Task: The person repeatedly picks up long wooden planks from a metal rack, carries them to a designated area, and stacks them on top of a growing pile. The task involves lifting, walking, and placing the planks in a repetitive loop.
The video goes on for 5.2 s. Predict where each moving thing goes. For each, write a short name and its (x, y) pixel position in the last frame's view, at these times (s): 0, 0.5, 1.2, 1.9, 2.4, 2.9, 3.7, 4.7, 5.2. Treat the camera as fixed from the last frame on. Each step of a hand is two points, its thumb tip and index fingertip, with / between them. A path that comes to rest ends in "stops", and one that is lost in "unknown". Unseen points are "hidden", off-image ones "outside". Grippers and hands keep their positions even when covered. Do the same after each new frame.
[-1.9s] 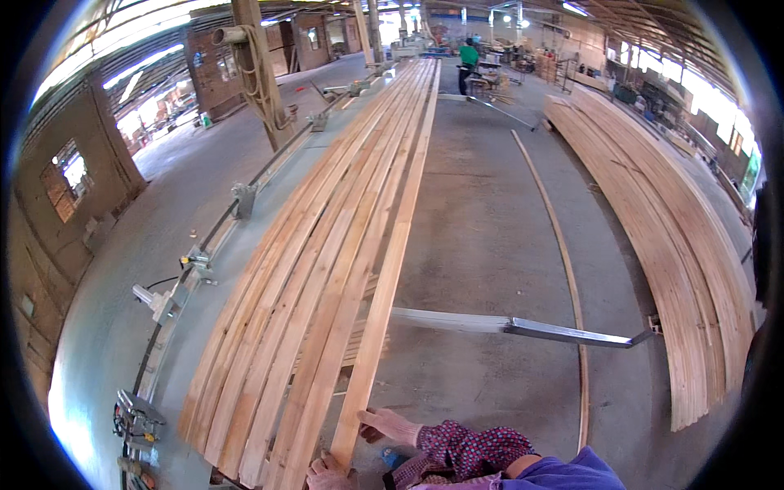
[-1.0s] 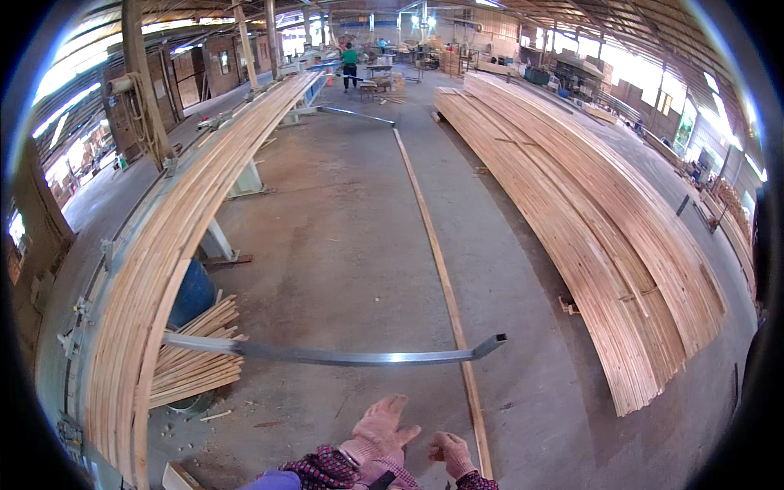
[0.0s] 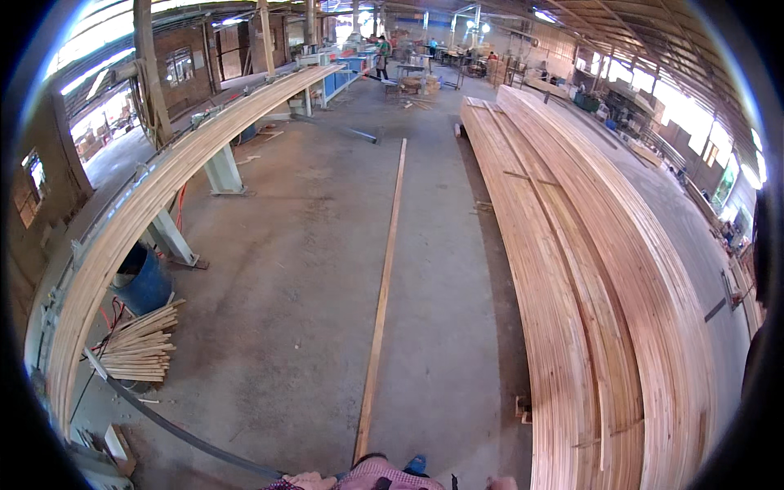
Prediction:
left hand: (332, 486)/(327, 482) (356, 412)/(347, 416) (401, 278)/(395, 288) (396, 197)/(391, 207) (381, 195)/(378, 202) (362, 185)/(353, 190) (349, 133)/(349, 136) (346, 116)/(346, 121) (343, 117)/(341, 119)
right hand: (491, 478)/(489, 482) (480, 378)/(482, 380) (482, 308)/(481, 309) (462, 244)/(460, 246) (448, 213)/(449, 215) (417, 144)/(420, 149) (399, 144)/(402, 147) (371, 105)/(373, 107) (362, 102)/(364, 106)

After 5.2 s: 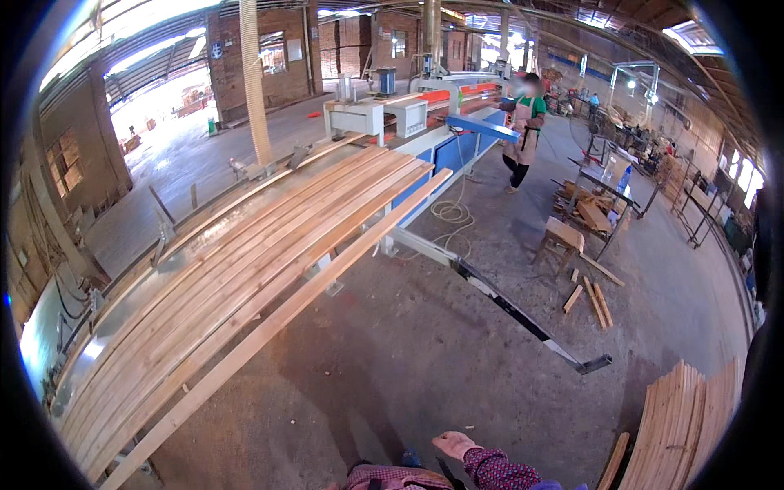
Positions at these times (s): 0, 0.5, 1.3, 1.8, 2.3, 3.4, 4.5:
long wooden plank: (277, 321) (277, 321) (330, 294) (326, 283) (325, 276) (320, 264) (145, 239)
left hand: (340, 475)/(337, 471) (334, 431)/(330, 426) (217, 331)/(198, 324) (215, 330)/(197, 324) (215, 331)/(198, 323) (214, 330)/(196, 321) (215, 246)/(205, 241)
right hand: (433, 442)/(439, 441) (391, 393)/(397, 393) (286, 305)/(288, 280) (278, 302)/(282, 283) (278, 299)/(281, 281) (278, 300)/(281, 282) (258, 240)/(263, 232)

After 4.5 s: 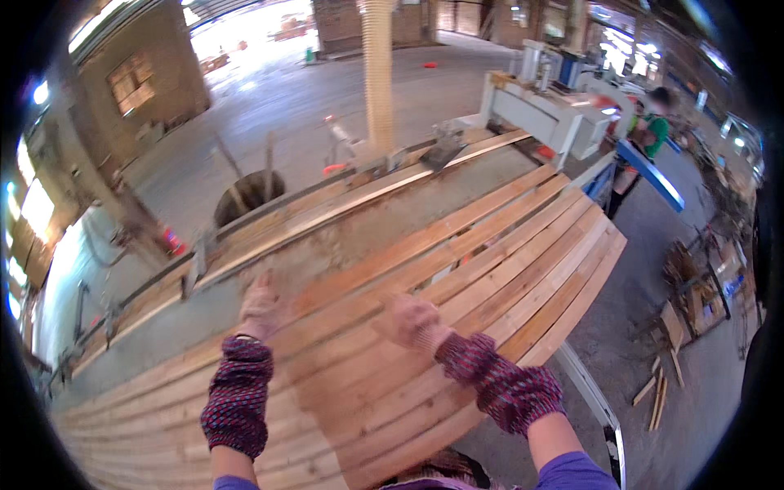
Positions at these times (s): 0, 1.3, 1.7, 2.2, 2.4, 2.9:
long wooden plank: (306, 227) (257, 266) (232, 297) (319, 241) (371, 223) (438, 184)
left hand: (296, 297)/(280, 275) (267, 279)/(248, 265) (274, 295)/(250, 286) (312, 270)/(287, 262) (348, 262)/(322, 254) (361, 243)/(339, 231)
right hand: (377, 324)/(386, 303) (370, 234)/(369, 212) (397, 233)/(391, 214) (425, 216)/(422, 197) (438, 213)/(447, 189) (386, 236)/(395, 207)

